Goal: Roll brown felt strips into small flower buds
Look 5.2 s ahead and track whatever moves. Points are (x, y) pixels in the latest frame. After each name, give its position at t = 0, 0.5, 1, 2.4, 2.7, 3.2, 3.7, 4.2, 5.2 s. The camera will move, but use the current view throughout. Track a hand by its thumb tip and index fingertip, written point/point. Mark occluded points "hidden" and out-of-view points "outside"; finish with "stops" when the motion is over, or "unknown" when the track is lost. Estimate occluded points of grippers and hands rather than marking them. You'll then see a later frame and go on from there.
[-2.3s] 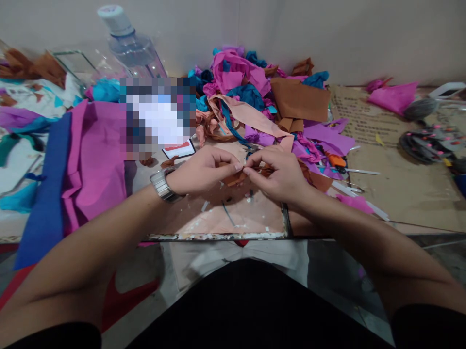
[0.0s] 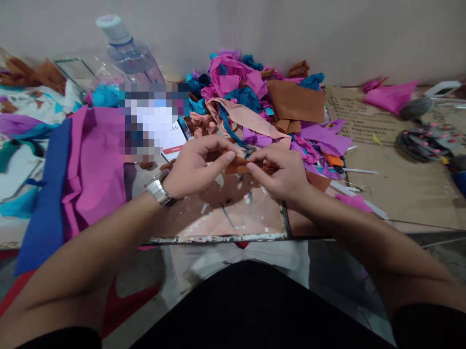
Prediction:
left hand: (237, 156)/(236, 154) (238, 167)/(244, 162) (244, 171)/(244, 171) (245, 162)/(239, 182) (247, 171)/(242, 173) (245, 169)/(241, 165) (242, 168)/(240, 157) (241, 163)/(234, 158) (240, 158)/(237, 159)
right hand: (249, 165)/(249, 166) (250, 166)/(248, 166) (246, 171)/(244, 170) (248, 171)/(241, 171) (247, 170)/(243, 171) (245, 170)/(247, 168) (249, 165)/(250, 165) (251, 164)/(252, 165) (246, 169)/(245, 161)

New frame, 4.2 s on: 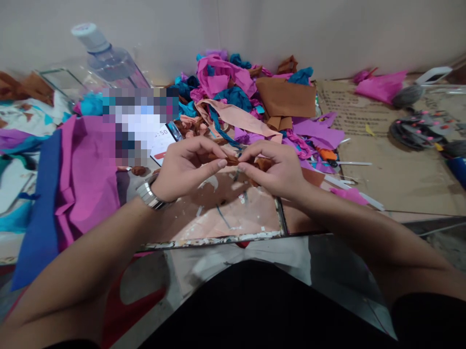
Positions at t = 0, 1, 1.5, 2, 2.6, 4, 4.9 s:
brown felt strip: (234, 161) (232, 164) (231, 163) (238, 167) (234, 171) (230, 174) (231, 166)
left hand: (230, 164)/(224, 159) (229, 159)/(228, 159) (233, 168)/(234, 166) (229, 173)/(234, 161) (229, 169)/(230, 170) (232, 161)/(237, 181) (236, 173)/(232, 170)
right hand: (241, 164)/(242, 165) (236, 169)/(236, 162) (237, 169)/(235, 170) (239, 170)/(236, 172) (237, 169)/(235, 167) stops

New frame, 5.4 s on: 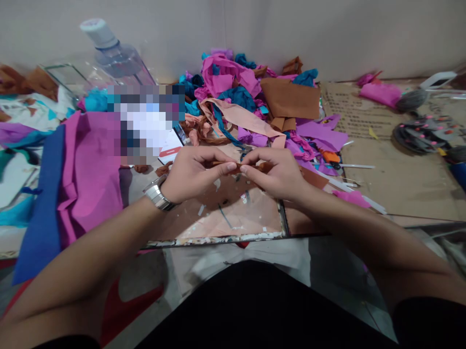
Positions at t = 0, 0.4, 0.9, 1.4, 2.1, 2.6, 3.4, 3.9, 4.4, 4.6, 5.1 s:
left hand: (237, 168)/(234, 168) (233, 161)/(232, 165) (236, 164)/(233, 169) (240, 171)/(237, 175) (242, 172)/(241, 176) (240, 173)/(238, 182) (242, 172)/(235, 183) (237, 170)/(234, 172) (235, 169)/(235, 170) (236, 171)/(238, 171) (235, 170)/(234, 176)

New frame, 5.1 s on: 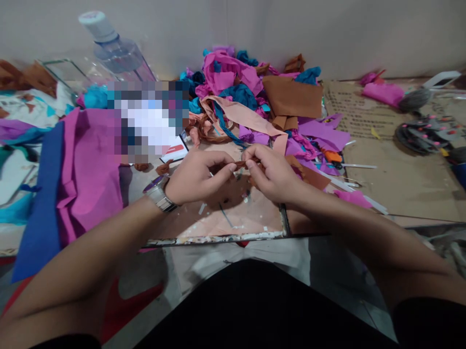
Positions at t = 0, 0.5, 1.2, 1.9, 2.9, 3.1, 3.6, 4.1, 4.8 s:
brown felt strip: (241, 165) (241, 168) (242, 171) (248, 170) (247, 172) (248, 171) (249, 170) (249, 171) (253, 169)
right hand: (248, 163)/(247, 167) (242, 168)/(239, 168) (242, 173)/(236, 170) (242, 171)/(240, 170) (247, 164)/(248, 167) (247, 165)/(249, 168) (243, 168)/(242, 167) (244, 172)/(240, 171) (243, 168)/(244, 170)

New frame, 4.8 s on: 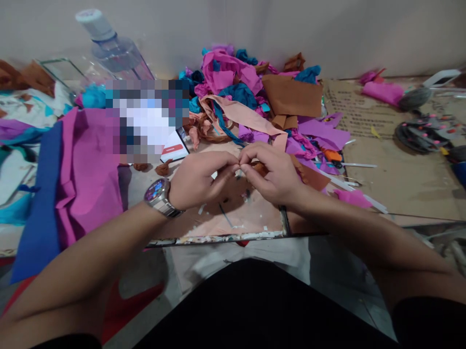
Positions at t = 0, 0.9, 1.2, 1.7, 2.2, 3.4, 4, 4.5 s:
left hand: (238, 170)/(239, 170) (237, 163)/(234, 168) (239, 166)/(237, 169) (238, 165)/(235, 174) (239, 162)/(239, 182) (245, 173)/(237, 189) (238, 171)/(237, 174) (240, 168)/(235, 179)
right hand: (243, 167)/(244, 169) (248, 156)/(242, 161) (242, 164)/(243, 167) (242, 169)/(243, 170) (245, 170)/(246, 172) (245, 178)/(239, 176) (242, 172)/(245, 175) (244, 170)/(244, 172)

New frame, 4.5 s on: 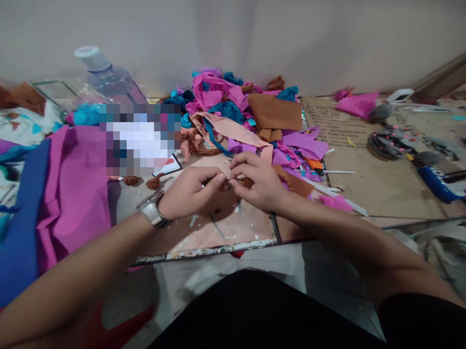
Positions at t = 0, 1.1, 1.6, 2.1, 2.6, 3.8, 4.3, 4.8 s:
brown felt strip: (243, 181) (241, 181) (242, 181) (244, 183) (233, 190) (243, 185) stops
left hand: (228, 179)/(225, 189) (219, 185)/(224, 184) (220, 186)/(224, 183) (226, 177)/(225, 187) (231, 188)/(225, 207) (230, 183)/(226, 186) (228, 179)/(224, 179) (229, 178)/(227, 180)
right hand: (233, 181)/(233, 183) (232, 182)/(234, 186) (233, 182)/(234, 186) (234, 183)/(235, 185) (231, 195)/(227, 194) (234, 186)/(234, 188) (233, 182)/(233, 184) (233, 181)/(232, 182)

